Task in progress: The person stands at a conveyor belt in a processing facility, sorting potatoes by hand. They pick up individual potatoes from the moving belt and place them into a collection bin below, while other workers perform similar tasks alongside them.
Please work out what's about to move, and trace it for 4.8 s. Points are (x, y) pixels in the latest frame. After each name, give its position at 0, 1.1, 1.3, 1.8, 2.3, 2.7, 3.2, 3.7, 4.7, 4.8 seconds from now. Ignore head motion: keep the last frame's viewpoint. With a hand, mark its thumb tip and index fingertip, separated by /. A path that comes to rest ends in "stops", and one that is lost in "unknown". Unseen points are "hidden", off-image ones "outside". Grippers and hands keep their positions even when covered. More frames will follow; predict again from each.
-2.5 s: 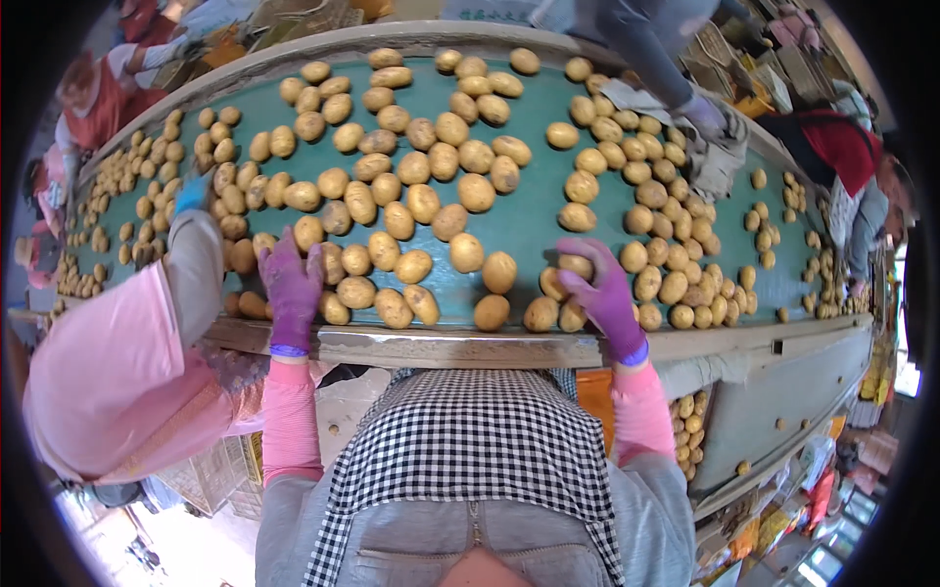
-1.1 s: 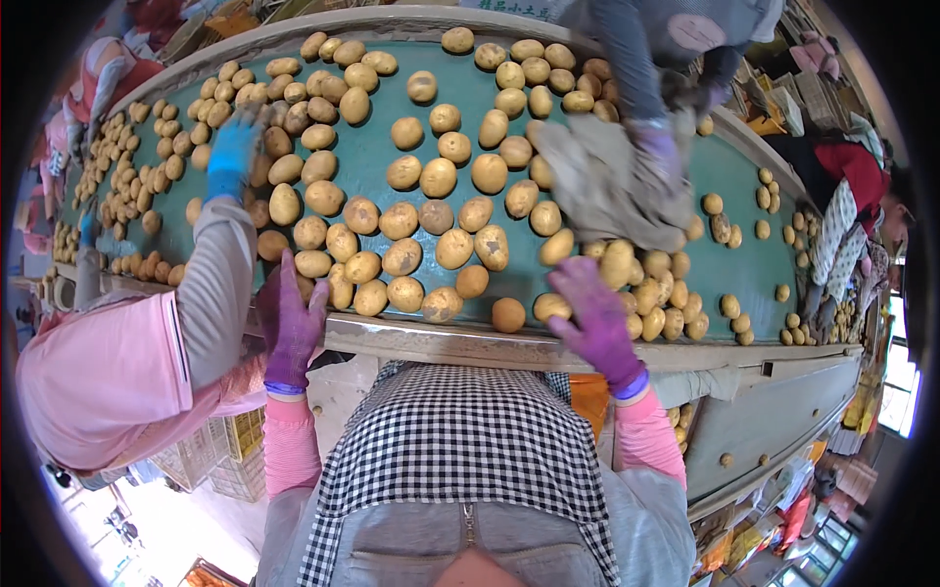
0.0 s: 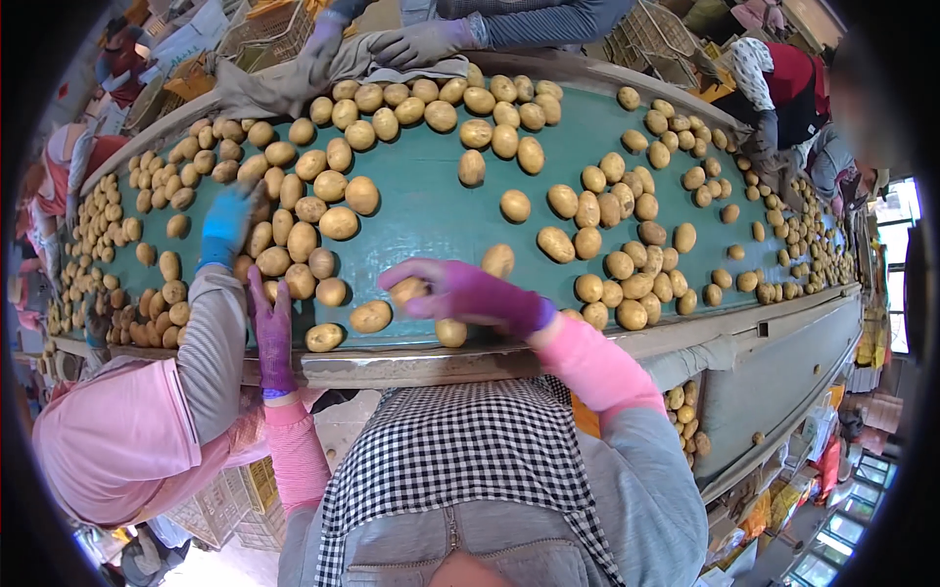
small yellow potato: hidden hidden hidden (618, 271) (625, 262) (717, 373) hidden hidden hidden hidden
left hand: (282, 278)/(253, 262) (524, 226)/(527, 202) (408, 278)/(399, 237) (418, 321)/(389, 285) (436, 288)/(400, 262) (468, 258)/(437, 239) (668, 251)/(655, 220) (608, 308)/(594, 273) (728, 240)/(717, 224) (750, 250)/(737, 245)
right hand: (412, 299)/(389, 275) (552, 365)/(547, 334) (522, 360)/(512, 323) (660, 288)/(667, 253) (630, 273)/(625, 247) (720, 380)/(709, 355) (682, 328)/(685, 297) (766, 213)/(770, 200) (768, 347)/(768, 328) (759, 330)/(763, 311)

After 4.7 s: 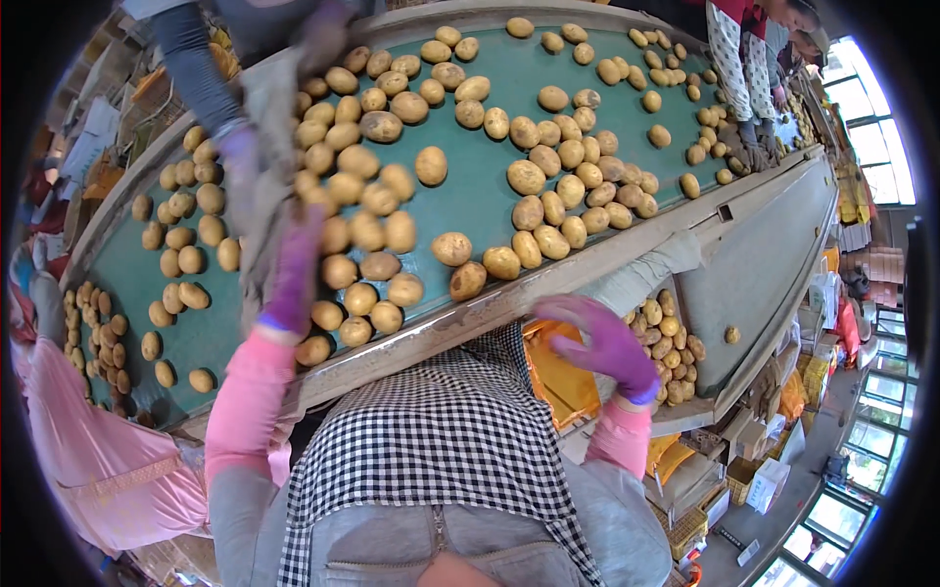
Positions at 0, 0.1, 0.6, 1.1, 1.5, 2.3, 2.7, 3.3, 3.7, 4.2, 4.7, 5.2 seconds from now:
oval yellow potato: hidden hidden hidden hidden hidden hidden hidden hidden hidden hidden (324, 198) (483, 162)
left hand: (324, 224)/(322, 202) (403, 202)/(408, 194) (237, 311)/(211, 283) (260, 338)/(218, 319) (287, 309)/(242, 284) (327, 278)/(306, 233) (287, 334)/(254, 308) (292, 330)/(265, 304) (387, 313)/(352, 270) (301, 320)/(283, 292) (316, 309)/(284, 287) (348, 305)/(310, 277)
right hand: (544, 347)/(535, 312) (481, 334)/(470, 301) (545, 191)/(547, 148) (411, 222)/(387, 199) (503, 245)/(489, 234) (436, 306)/(413, 277) (530, 172)/(521, 145) (606, 133)/(600, 115) (561, 203)/(561, 181) (477, 264)/(462, 233) (314, 193)/(312, 174) (489, 175)/(469, 151)

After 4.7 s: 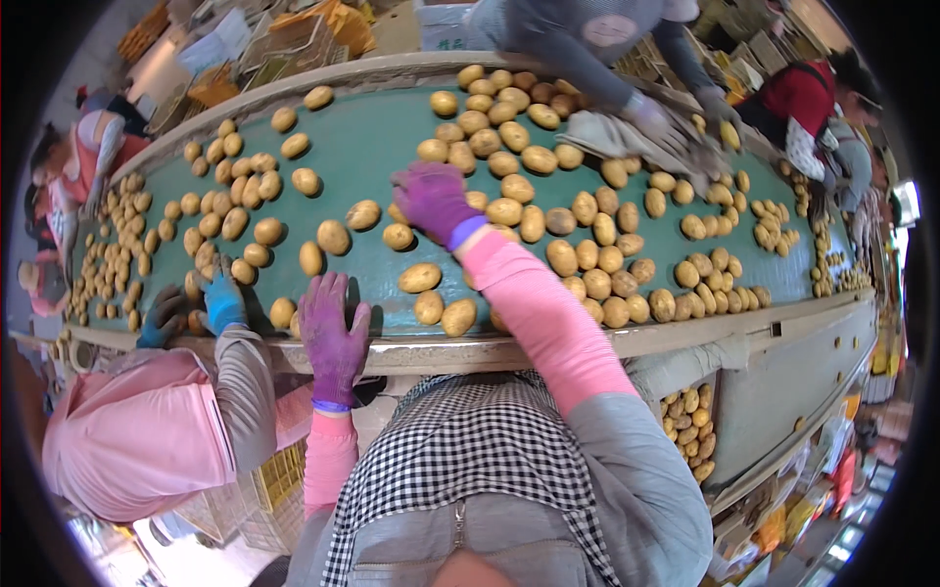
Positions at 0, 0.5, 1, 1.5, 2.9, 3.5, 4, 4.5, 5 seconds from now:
oval yellow potato: (402, 211) (559, 225) hidden hidden hidden hidden hidden hidden hidden
brownish potato: hidden hidden hidden hidden hidden (731, 291) (737, 289) (789, 347) hidden
left hand: (363, 308)/(340, 278) (395, 315)/(368, 277) (508, 281)/(473, 222) (498, 312)/(471, 269) (615, 260)/(584, 211) (568, 307)/(550, 269) (624, 284)/(590, 249) (634, 280)/(609, 247) (742, 299)/(747, 275)
right hand: (396, 203)/(398, 185) (561, 238)/(549, 211) (673, 354)/(676, 331) (639, 307)/(638, 285) (758, 332)/(759, 311) (764, 312)/(758, 289) (722, 300)/(722, 279) (781, 361)/(773, 344) (753, 320)/(754, 309)

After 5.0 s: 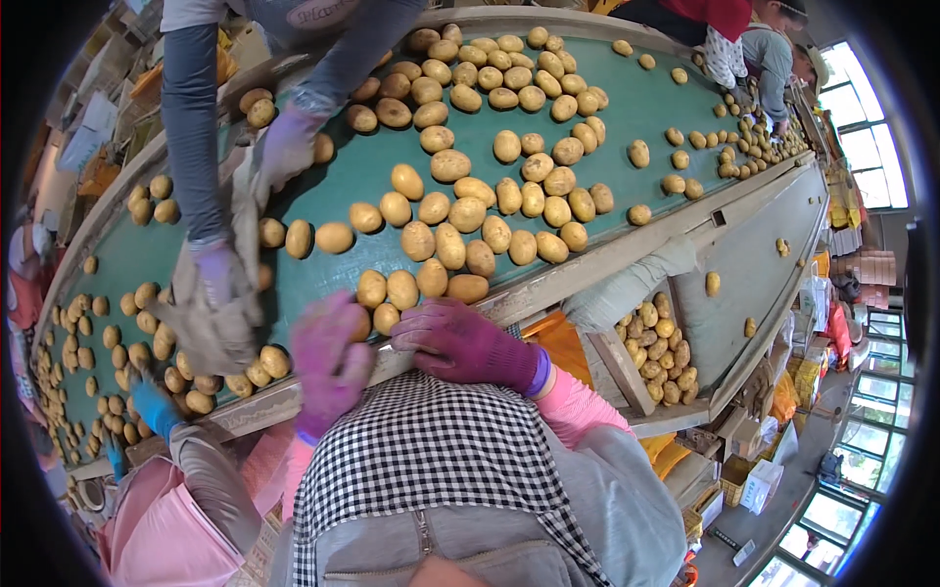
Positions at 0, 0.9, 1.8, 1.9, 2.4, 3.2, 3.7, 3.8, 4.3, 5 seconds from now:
round blemished potato: hidden hidden hidden hidden (417, 186) (668, 192) hidden hidden hidden hidden
left hand: (350, 346)/(347, 305) (455, 318)/(424, 267) (348, 314)/(300, 299) (357, 314)/(308, 299) (377, 302)/(331, 289) (510, 256)/(474, 209) (573, 241)/(549, 194) (580, 236)/(554, 190) (472, 234)/(429, 204) (606, 242)/(587, 205)
right hand: (416, 358)/(400, 345) (517, 262)/(504, 247) (360, 321)/(331, 322) (374, 318)/(351, 322) (465, 193)/(440, 166) (656, 217)/(672, 158) (686, 304)/(701, 282) (689, 285)/(701, 262) (613, 257)/(603, 237) (663, 187)/(657, 164)

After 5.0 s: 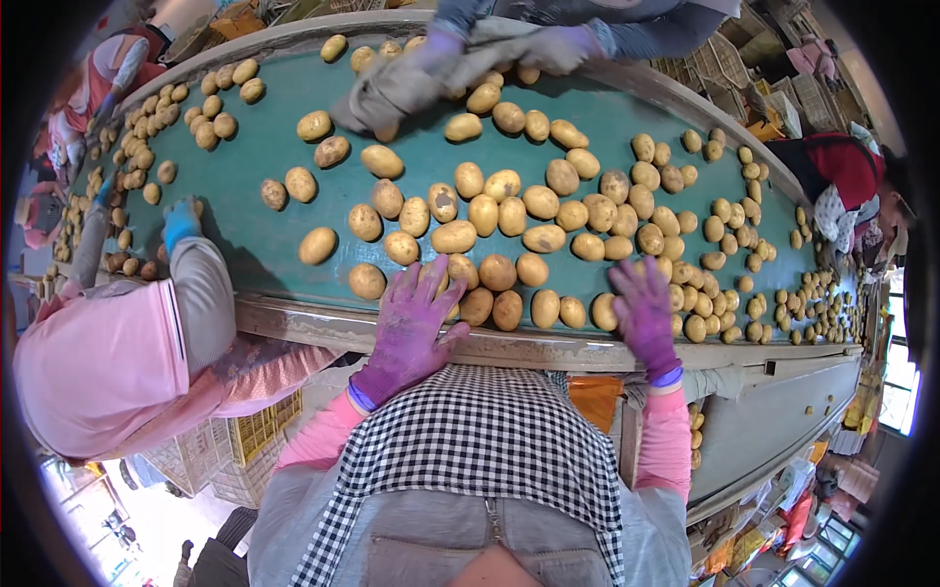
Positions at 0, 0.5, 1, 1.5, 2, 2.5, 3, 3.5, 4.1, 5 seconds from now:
left hand: (462, 330)/(457, 278) (413, 313)/(374, 270) (457, 286)/(453, 238) (449, 293)/(424, 246) (474, 293)/(458, 249) (526, 307)/(500, 267) (558, 295)/(557, 257) (574, 306)/(554, 267) (659, 322)/(660, 288) (713, 326)/(722, 302)
right hand: (615, 300)/(619, 268) (691, 290)/(698, 266) (574, 343)/(568, 319) (575, 366)/(574, 327) (652, 328)/(659, 299) (763, 328)/(775, 318) (685, 320)/(690, 300) (664, 343)/(660, 316) (727, 331)/(733, 310) (739, 336)/(744, 319)

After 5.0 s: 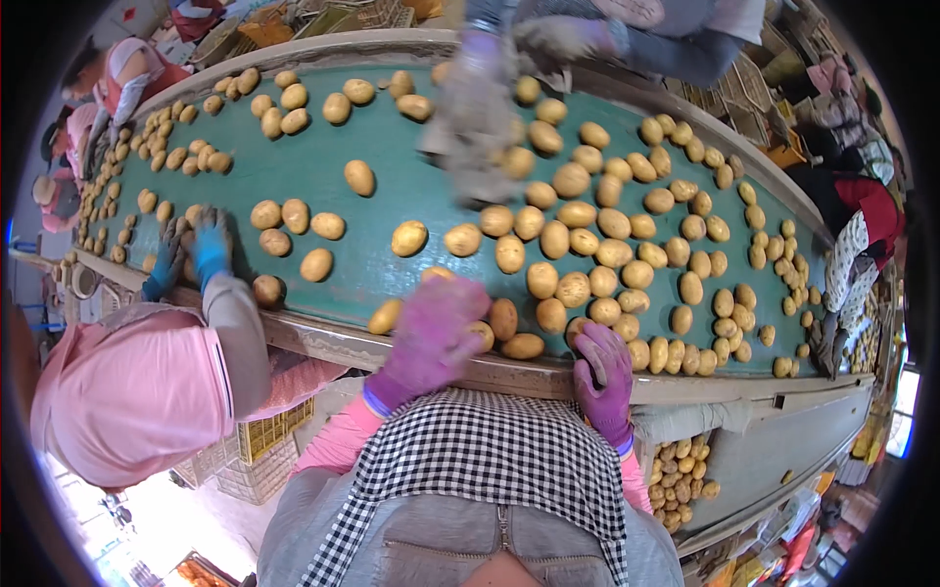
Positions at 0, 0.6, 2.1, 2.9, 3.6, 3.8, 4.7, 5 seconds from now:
left hand: (473, 340)/(485, 302) (445, 326)/(407, 285) (553, 333)/(531, 285) (505, 332)/(481, 300) (587, 354)/(595, 319) (502, 327)/(487, 294) (579, 336)/(560, 294) (633, 369)/(637, 330)
right hand: (579, 362)/(578, 336) (587, 381)/(584, 350) (670, 366)/(680, 332) (737, 353)/(750, 337) (708, 348)/(718, 334) (729, 343)/(746, 332) (687, 378)/(704, 363) (689, 367)/(700, 351)

